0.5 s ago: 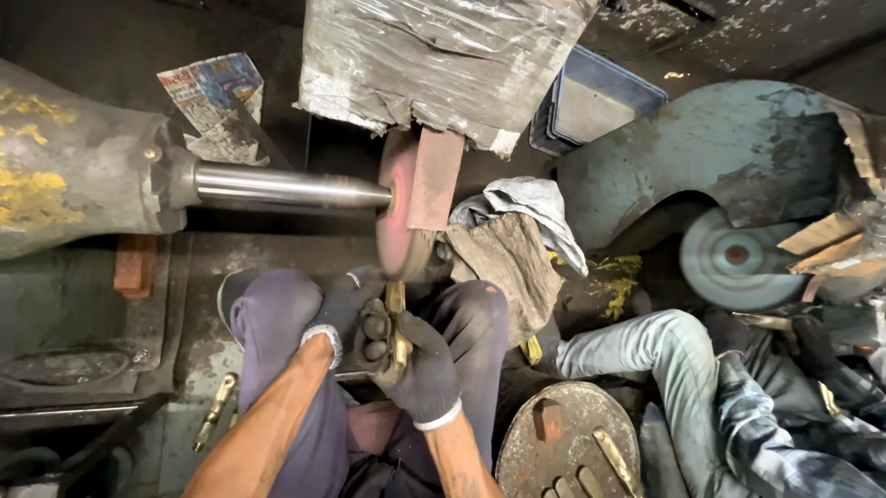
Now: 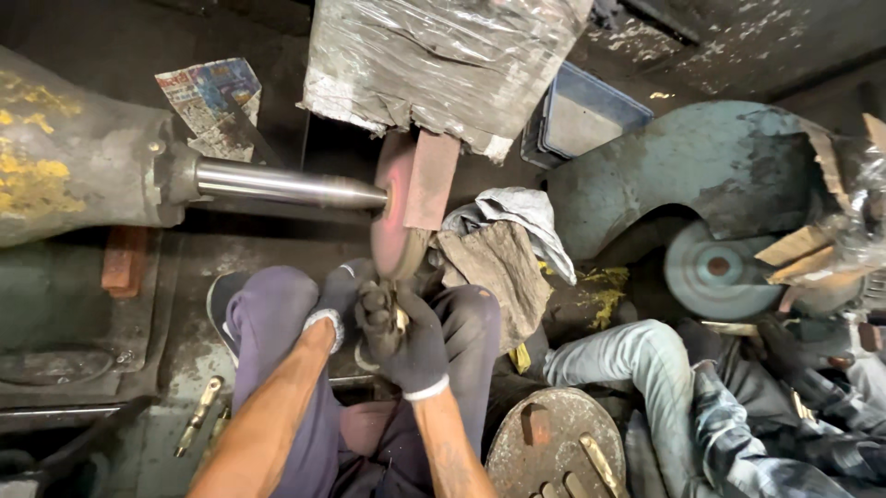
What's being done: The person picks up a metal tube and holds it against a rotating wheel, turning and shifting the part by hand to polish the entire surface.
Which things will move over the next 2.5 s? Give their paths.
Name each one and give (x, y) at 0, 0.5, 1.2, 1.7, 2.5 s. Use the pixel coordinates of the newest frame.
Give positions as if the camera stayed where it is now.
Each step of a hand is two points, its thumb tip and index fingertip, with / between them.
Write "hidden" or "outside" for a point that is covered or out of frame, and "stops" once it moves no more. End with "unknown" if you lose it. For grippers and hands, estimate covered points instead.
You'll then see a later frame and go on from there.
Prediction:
shiny brass handle-shaped tube: (399, 315) (408, 451) (440, 392) (391, 288) (388, 289)
left hand: (372, 267)/(378, 279) (394, 375)/(420, 353) (355, 387)/(374, 356) (323, 286)/(338, 279) (342, 279)/(356, 296)
right hand: (403, 291)/(380, 285) outside/(367, 451) (483, 430)/(474, 377) (429, 298)/(419, 277) (435, 299)/(428, 285)

